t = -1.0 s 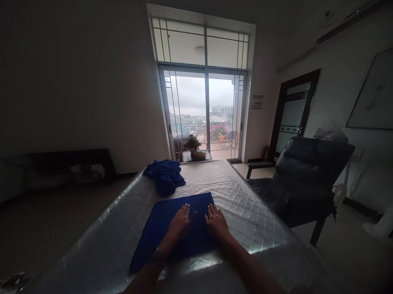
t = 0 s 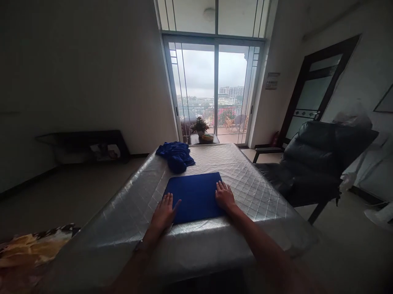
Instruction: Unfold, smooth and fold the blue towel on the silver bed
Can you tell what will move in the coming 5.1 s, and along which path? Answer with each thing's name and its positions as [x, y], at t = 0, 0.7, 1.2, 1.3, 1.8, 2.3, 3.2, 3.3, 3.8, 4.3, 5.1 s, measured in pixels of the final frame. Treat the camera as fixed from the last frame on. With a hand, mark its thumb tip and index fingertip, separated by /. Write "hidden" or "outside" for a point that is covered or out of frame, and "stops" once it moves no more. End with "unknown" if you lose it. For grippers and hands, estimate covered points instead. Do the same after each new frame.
left hand: [178, 202]/[171, 195] [180, 204]/[177, 194] [179, 203]/[174, 194] [179, 202]/[171, 194] [179, 201]/[171, 194] [179, 201]/[172, 194] [178, 202]/[172, 194] [187, 204]/[184, 195] [216, 207]/[211, 196] [178, 215]/[168, 204] [180, 217]/[169, 203]
right hand: [216, 191]/[217, 182] [216, 203]/[218, 193] stops

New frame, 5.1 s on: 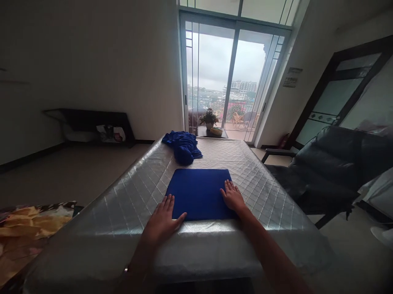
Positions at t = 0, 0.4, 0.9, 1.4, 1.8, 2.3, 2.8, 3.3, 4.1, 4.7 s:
left hand: [184, 212]/[174, 196] [185, 207]/[175, 191] [224, 192]/[217, 184] [184, 189]/[174, 181] [184, 190]/[175, 181] [184, 191]/[175, 182] [215, 183]/[208, 177] [209, 180]/[202, 175] [186, 178]/[178, 174] [187, 178]/[176, 173]
right hand: [221, 189]/[225, 181] [222, 189]/[225, 182] [223, 190]/[225, 182] [222, 190]/[225, 182] [221, 182]/[224, 176] [220, 180]/[224, 174] [220, 180]/[224, 174] [221, 180]/[223, 174] [221, 177]/[223, 171] [220, 175]/[224, 169]

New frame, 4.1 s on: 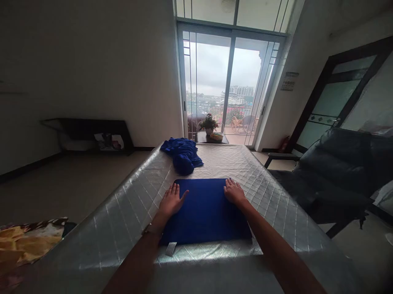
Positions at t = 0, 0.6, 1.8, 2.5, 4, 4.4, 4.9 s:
left hand: [187, 191]/[178, 185] [187, 191]/[175, 185] [192, 185]/[184, 179] [190, 186]/[182, 179] [227, 192]/[221, 185] [191, 192]/[183, 185] [187, 194]/[177, 187]
right hand: [225, 188]/[226, 181] [223, 185]/[227, 179] [224, 185]/[227, 179] [224, 186]/[226, 179] [223, 190]/[226, 183] [223, 190]/[226, 183] [225, 198]/[228, 189]

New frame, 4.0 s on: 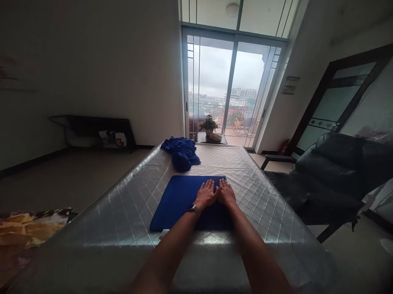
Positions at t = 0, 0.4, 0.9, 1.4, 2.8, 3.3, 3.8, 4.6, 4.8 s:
left hand: [220, 188]/[215, 182] [187, 187]/[180, 181] [182, 189]/[174, 182] [210, 192]/[204, 185] [199, 209]/[194, 197] [208, 219]/[203, 205] [178, 221]/[168, 204] [170, 215]/[159, 204] [190, 210]/[182, 198]
right hand: [217, 187]/[220, 180] [217, 187]/[221, 180] [218, 194]/[222, 186] [219, 199]/[223, 190] [219, 214]/[223, 203] [220, 215]/[223, 203] [220, 216]/[223, 204] [219, 198]/[223, 190] [219, 198]/[223, 190]

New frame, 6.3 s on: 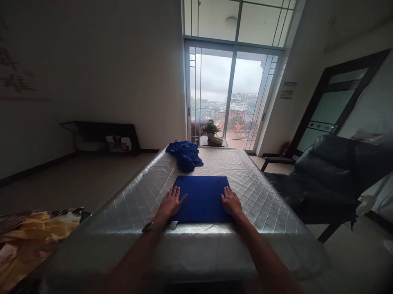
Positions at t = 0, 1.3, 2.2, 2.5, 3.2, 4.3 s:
left hand: [187, 195]/[179, 187] [185, 196]/[179, 188] [207, 194]/[203, 187] [226, 191]/[219, 186] [188, 187]/[179, 182] [195, 183]/[187, 179]
right hand: [222, 195]/[225, 188] [221, 189]/[224, 183] [221, 189]/[224, 182] [222, 189]/[224, 183] [221, 189]/[224, 183] [219, 182]/[221, 176]

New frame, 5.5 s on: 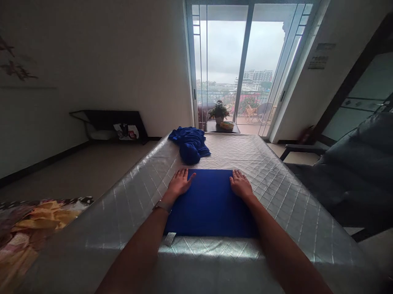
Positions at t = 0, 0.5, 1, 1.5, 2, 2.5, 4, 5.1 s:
left hand: [193, 174]/[187, 169] [194, 174]/[187, 169] [194, 174]/[187, 169] [203, 174]/[196, 166] [228, 184]/[221, 177] [193, 186]/[185, 176] [237, 199]/[234, 186] [191, 190]/[183, 181]
right hand: [231, 178]/[233, 171] [231, 178]/[233, 171] [230, 183]/[235, 175] [230, 183]/[234, 175] [231, 183]/[234, 175] [231, 183]/[234, 175] [232, 193]/[234, 182] [233, 197]/[236, 185]

